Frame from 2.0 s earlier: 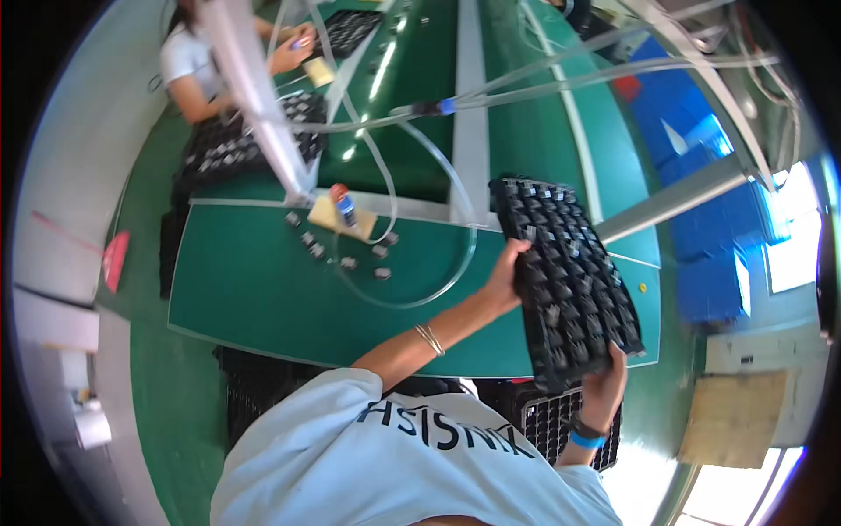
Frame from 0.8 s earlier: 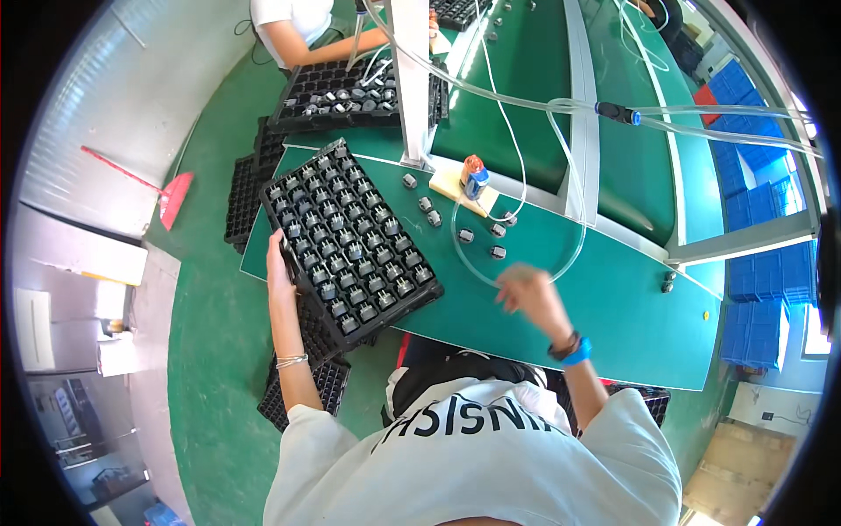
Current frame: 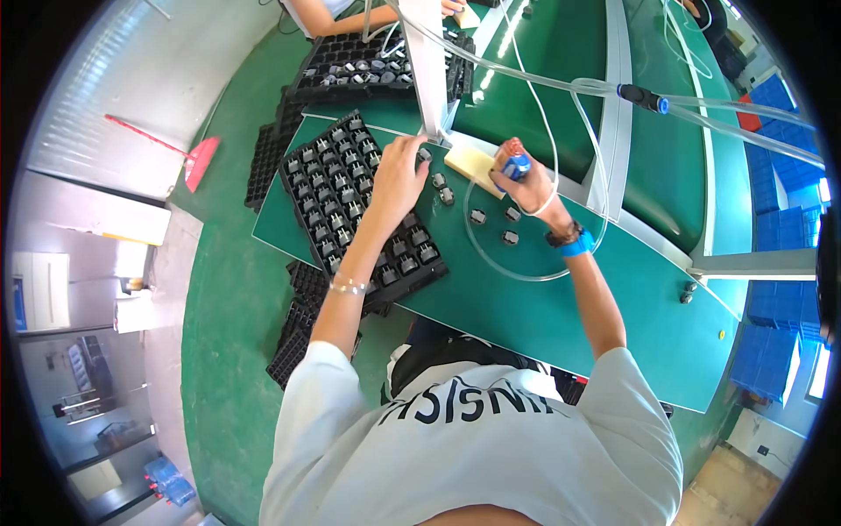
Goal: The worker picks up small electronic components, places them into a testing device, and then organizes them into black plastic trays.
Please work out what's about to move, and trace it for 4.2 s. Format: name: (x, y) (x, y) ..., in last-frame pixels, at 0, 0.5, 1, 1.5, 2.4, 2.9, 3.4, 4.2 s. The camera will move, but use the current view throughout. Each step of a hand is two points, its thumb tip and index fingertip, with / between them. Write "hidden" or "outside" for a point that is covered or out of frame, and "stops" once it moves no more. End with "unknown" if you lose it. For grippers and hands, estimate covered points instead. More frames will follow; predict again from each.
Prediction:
blue and orange corded testing device: (514, 163) (564, 205) (565, 204) (420, 167) (431, 162) stops
handful of small grey plug components: (438, 181) (438, 181) (451, 179) (409, 231) hidden hidden (527, 237) (587, 375)
handful of small grey plug components: (511, 225) (511, 225) (511, 225) (511, 225) (511, 225) (507, 238) (588, 259) (592, 434)
left hand: (427, 162)/(426, 142) (440, 172)/(431, 169) (446, 179)/(438, 169) (393, 209)/(403, 225) (454, 195)/(447, 182) (460, 213)/(449, 202) (501, 218)/(520, 234) (541, 309)/(548, 325)
right hand: (495, 176)/(500, 165) (548, 221)/(554, 190) (548, 226)/(547, 195) (407, 174)/(419, 155) (507, 223)/(520, 189) (507, 230)/(511, 218) (599, 253)/(586, 241) (583, 428)/(584, 429)

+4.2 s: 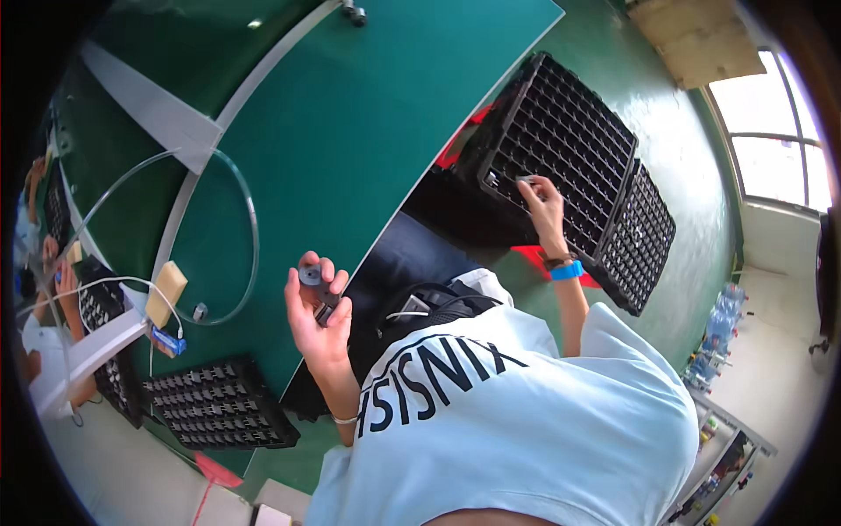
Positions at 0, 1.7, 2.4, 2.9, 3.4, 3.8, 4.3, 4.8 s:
handful of small grey plug components: (528, 183) (535, 201) (545, 206) (546, 211) (536, 206) (534, 204) (552, 202) (552, 208)
left hand: (286, 272)/(311, 260) (302, 276)/(325, 267) (305, 273)/(328, 266) (305, 276)/(327, 268) (307, 274)/(330, 269) stops
right hand: (520, 185)/(524, 182) (532, 196)/(530, 194) (533, 208)/(544, 195) (540, 211)/(549, 201) (530, 210)/(537, 198) (528, 209)/(536, 198) (544, 210)/(549, 196) (546, 209)/(551, 203)

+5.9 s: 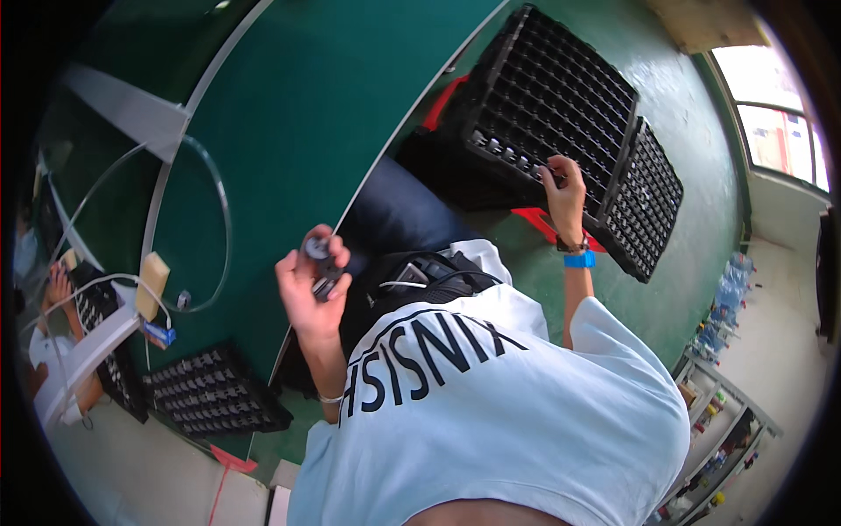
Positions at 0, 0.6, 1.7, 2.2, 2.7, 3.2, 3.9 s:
handful of small grey plug components: (322, 264) (396, 252) (381, 245) (412, 243) hidden hidden hidden
handful of small grey plug components: (547, 172) (505, 152) stops
small grey plug component: (183, 300) (183, 300) (183, 300) (183, 300) (181, 292) (179, 285) (523, 217)
left hand: (294, 245)/(325, 229) (395, 222)/(420, 199) (374, 221)/(391, 194) (407, 223)/(411, 196) (198, 286)/(180, 284) (184, 278)/(176, 273) (514, 209)/(515, 191)
right hand: (542, 168)/(549, 162) (477, 204)/(476, 175) (542, 176)/(544, 177) (423, 256)/(412, 220) (538, 182)/(530, 157) (568, 200)/(578, 190) (526, 232)/(536, 200)

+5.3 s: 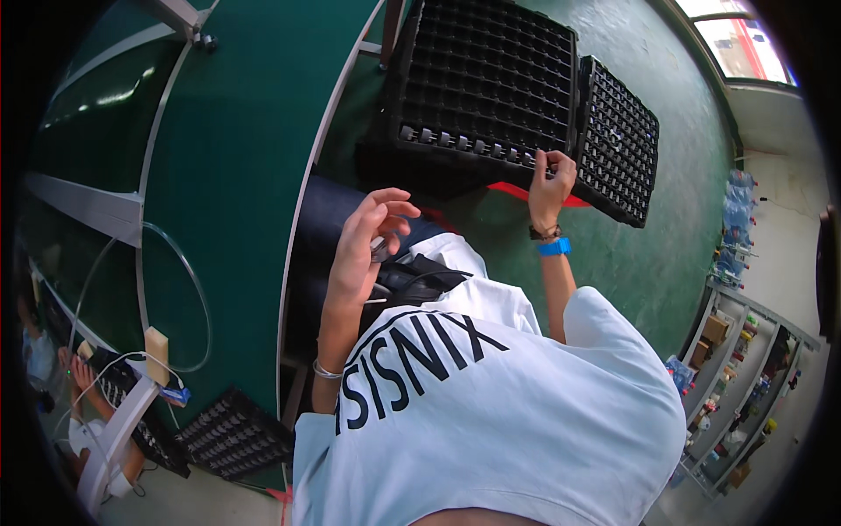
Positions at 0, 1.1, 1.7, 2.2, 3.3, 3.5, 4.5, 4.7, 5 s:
blue and orange corded testing device: (173, 394) (173, 394) (173, 394) (173, 394) (211, 409) (191, 413) (123, 349) (139, 352) (97, 416)
small grey plug component: hidden hidden hidden (219, 439) hidden hidden (229, 394) (224, 410) (220, 495)
left hand: (377, 205)/(402, 193) (342, 218)/(366, 192) (320, 297)/(326, 306) (233, 431)/(218, 435) (202, 434)/(195, 428) (182, 462)/(167, 443) (237, 393)/(227, 397) (230, 416)/(225, 408) (217, 497)/(223, 488)
right hand: (534, 153)/(546, 155) (543, 165)/(552, 162) (471, 153)/(460, 144) (177, 304)/(168, 309) (215, 430)/(187, 439) (160, 369)/(182, 378) (94, 397)/(106, 397) (110, 391)/(115, 389) unknown

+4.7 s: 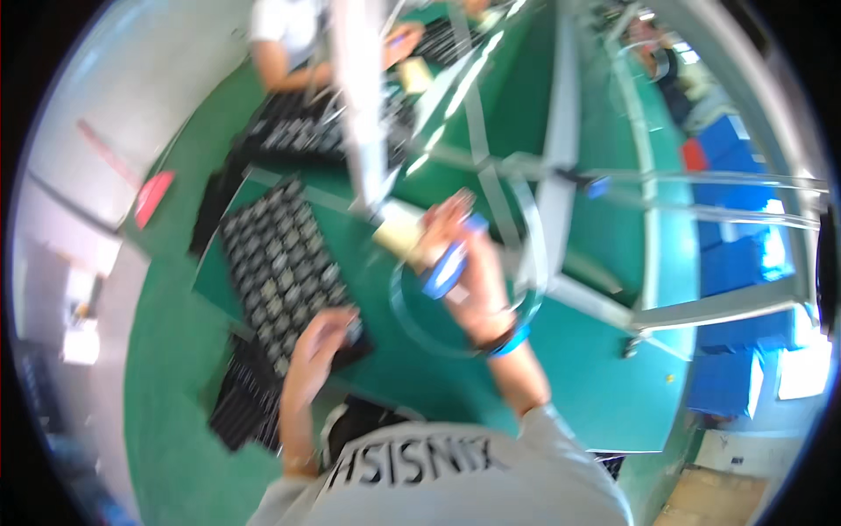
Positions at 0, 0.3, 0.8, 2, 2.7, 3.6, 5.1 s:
blue and orange corded testing device: (447, 252) (559, 384) outside (673, 429) outside (480, 505) (383, 302)
small grey plug component: (350, 329) (303, 368) hidden hidden hidden hidden (356, 346)
left hand: (341, 331)/(344, 320) (293, 355)/(296, 355) (137, 461)/(116, 440) outside outside (166, 495)/(134, 463) (367, 358)/(344, 341)
right hand: (458, 229)/(441, 215) (600, 403)/(530, 414) outside (625, 502)/(635, 507) outside outside (377, 285)/(350, 286)

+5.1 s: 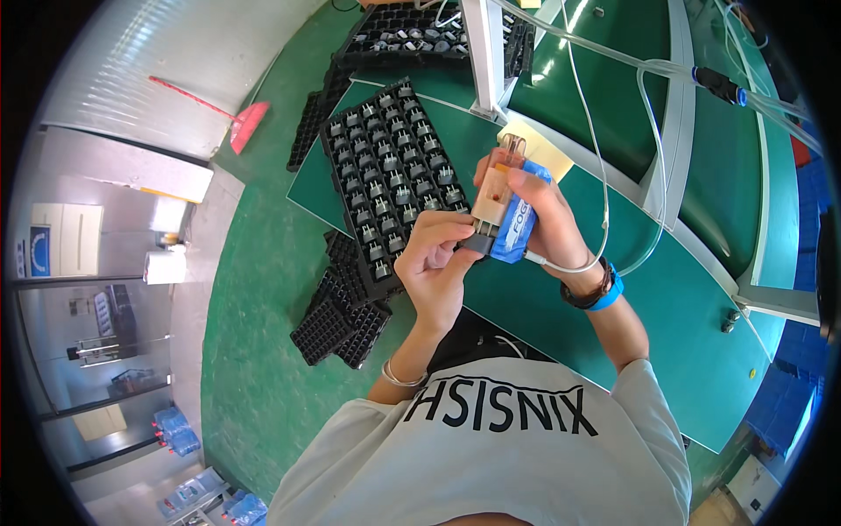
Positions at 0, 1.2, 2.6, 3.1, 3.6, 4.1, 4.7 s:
blue and orange corded testing device: (509, 204) (550, 141) (544, 141) (568, 136) (549, 135) (547, 135) (532, 132)
small grey plug component: hidden (436, 227) (540, 274) (540, 272) (540, 274) hidden hidden
left hand: (488, 257)/(466, 232) (442, 234)/(439, 221) (534, 273)/(543, 266) (534, 269)/(544, 263) (535, 268)/(543, 266) (544, 240)/(531, 237) (484, 181)/(483, 176)
right hand: (513, 170)/(478, 174) (525, 162)/(544, 120) (528, 154)/(543, 130) (553, 139)/(556, 127) (536, 145)/(545, 127) (534, 144)/(546, 126) (516, 138)/(527, 123)

